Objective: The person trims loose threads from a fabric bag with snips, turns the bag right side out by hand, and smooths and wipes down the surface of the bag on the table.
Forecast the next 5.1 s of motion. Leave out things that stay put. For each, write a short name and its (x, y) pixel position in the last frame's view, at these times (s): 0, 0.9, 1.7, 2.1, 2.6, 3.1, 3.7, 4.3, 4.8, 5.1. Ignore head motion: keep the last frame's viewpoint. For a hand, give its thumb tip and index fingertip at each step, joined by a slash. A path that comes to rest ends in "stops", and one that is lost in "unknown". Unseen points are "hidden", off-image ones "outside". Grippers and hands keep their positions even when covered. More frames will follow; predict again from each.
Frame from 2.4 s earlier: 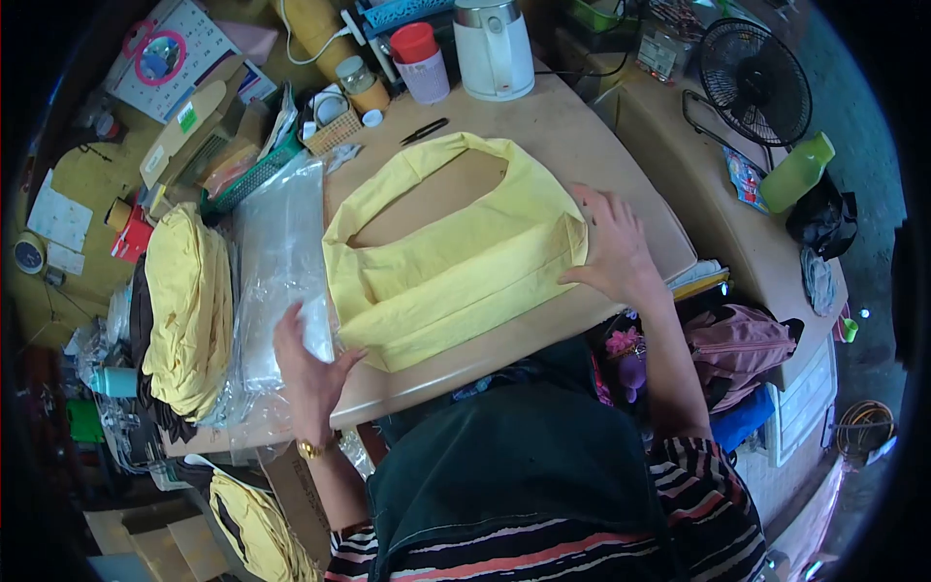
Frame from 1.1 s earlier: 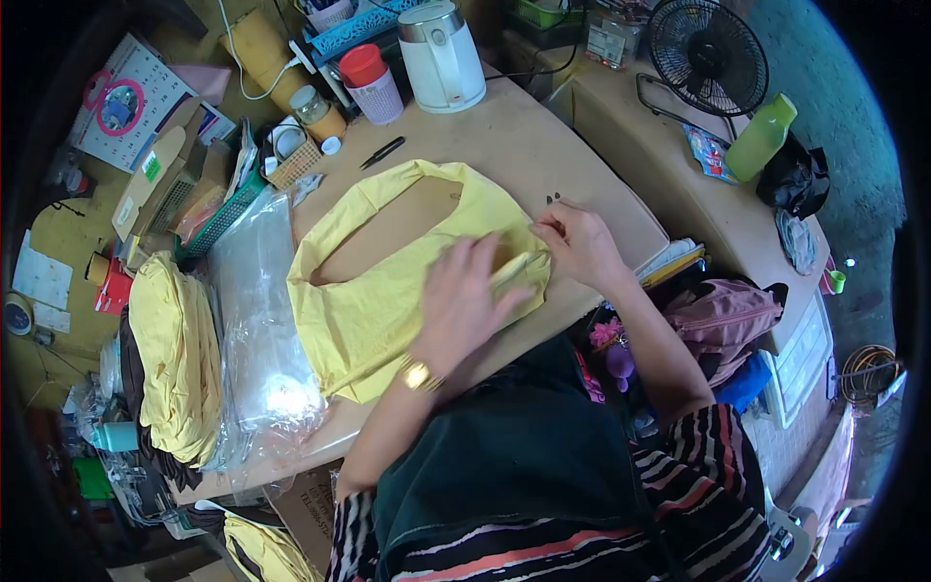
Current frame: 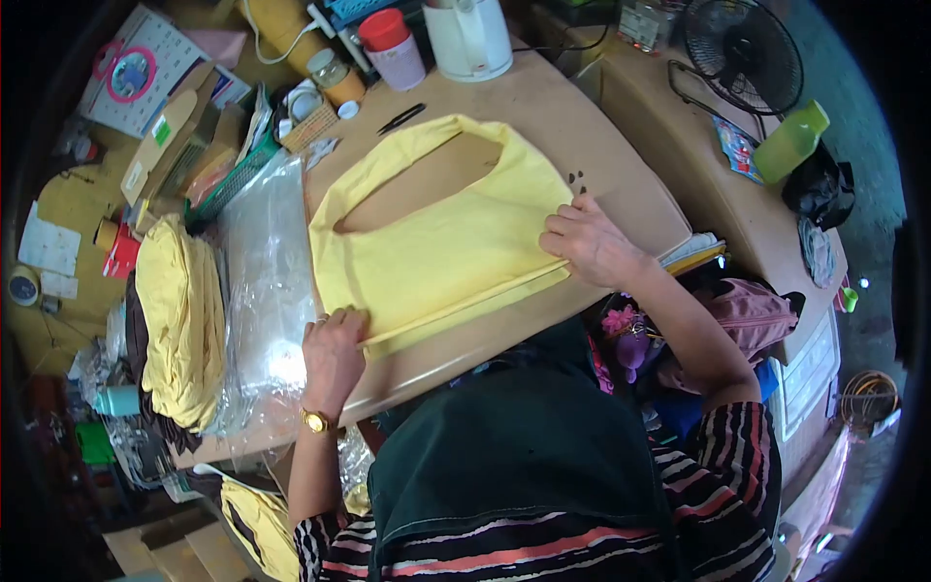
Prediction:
yellow fabric shoulder bag: (444, 255) (423, 239) (425, 256) (426, 262) (428, 234) (415, 258) (420, 262) (395, 278) (383, 288) (408, 273)
left hand: (354, 338)/(357, 336) (416, 286)/(374, 240) (396, 320)/(370, 285) (510, 193)/(510, 159) (475, 276)/(474, 246) (500, 291)/(475, 248) (438, 372)/(417, 320) (361, 346)/(324, 331) (363, 354)/(323, 314) (366, 349)/(345, 319)
right hand: (565, 258)/(557, 252) (472, 258)/(476, 208) (600, 224)/(607, 195) (501, 325)/(494, 262) (497, 310)/(496, 253) (438, 264)/(423, 216) (365, 318)/(334, 287) (370, 357)/(355, 333) (376, 354)/(364, 337) (418, 300)/(392, 254)

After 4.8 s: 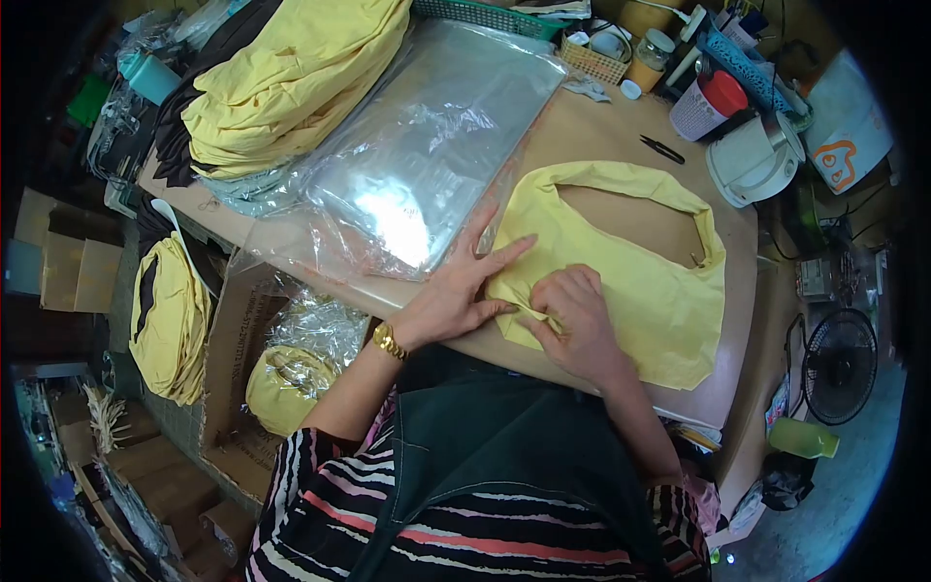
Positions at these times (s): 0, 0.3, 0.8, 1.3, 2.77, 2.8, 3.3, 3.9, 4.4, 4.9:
left hand: (510, 300)/(525, 236) (518, 299)/(532, 259) (451, 237)/(458, 212) (468, 321)/(486, 311) (481, 166)/(514, 166) (480, 168)/(513, 167) (625, 329)/(637, 284) (686, 328)/(711, 311) (654, 352)/(694, 331) (573, 327)/(588, 271)
right hand: (534, 319)/(547, 298) (572, 296)/(594, 244) (566, 306)/(589, 246) (561, 308)/(586, 247) (735, 275)/(699, 231) (735, 276)/(700, 231) (648, 242)/(669, 224) (641, 334)/(676, 302) (633, 347)/(676, 314) (625, 321)/(647, 282)

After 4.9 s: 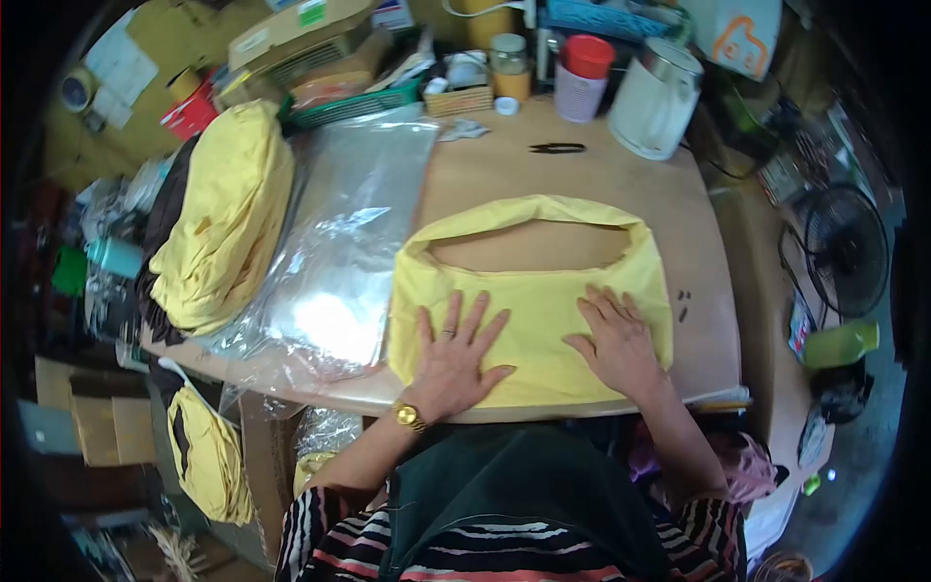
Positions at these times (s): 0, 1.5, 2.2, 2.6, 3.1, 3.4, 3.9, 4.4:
yellow fabric shoulder bag: (531, 313) hidden (527, 315) (531, 314) (511, 315) (499, 316) stops
small grey wiping cloth: (463, 129) (463, 129) (463, 129) (463, 129) (463, 129) (471, 131) (540, 279) (506, 274)
left hand: (512, 369)/(506, 312) (419, 357)/(418, 324) outside/(264, 561) (503, 337)/(490, 287) unknown

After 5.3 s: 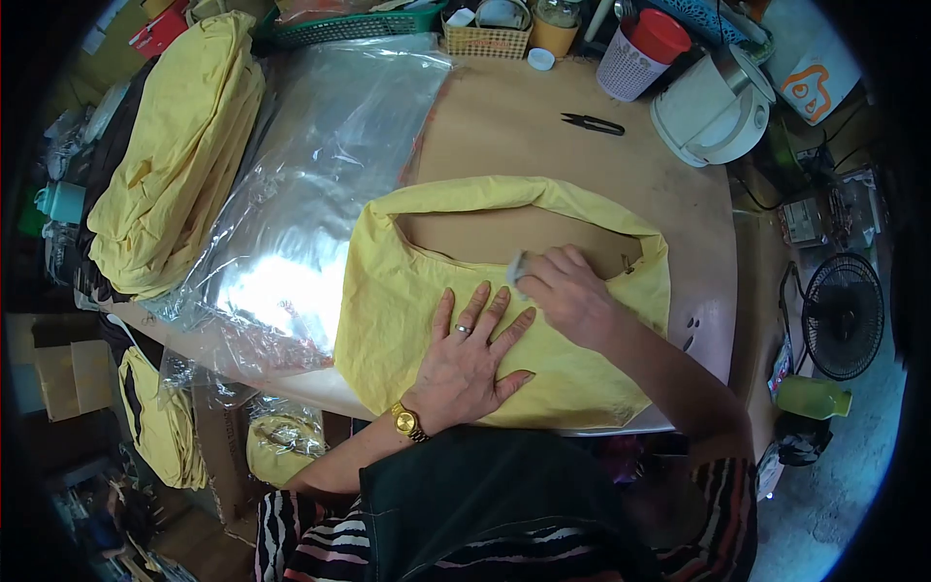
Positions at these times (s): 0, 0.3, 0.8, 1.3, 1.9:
small grey wiping cloth: (518, 271) (505, 267) (561, 232) (539, 252) (524, 258)
left hand: (527, 374)/(529, 311) (526, 373)/(528, 311) (525, 368)/(532, 305) (501, 360)/(504, 312) (497, 357)/(499, 301)
right hand: (535, 298)/(530, 287) (525, 295)/(518, 283) (576, 250)/(569, 237) (555, 268)/(543, 262) (544, 272)/(535, 272)

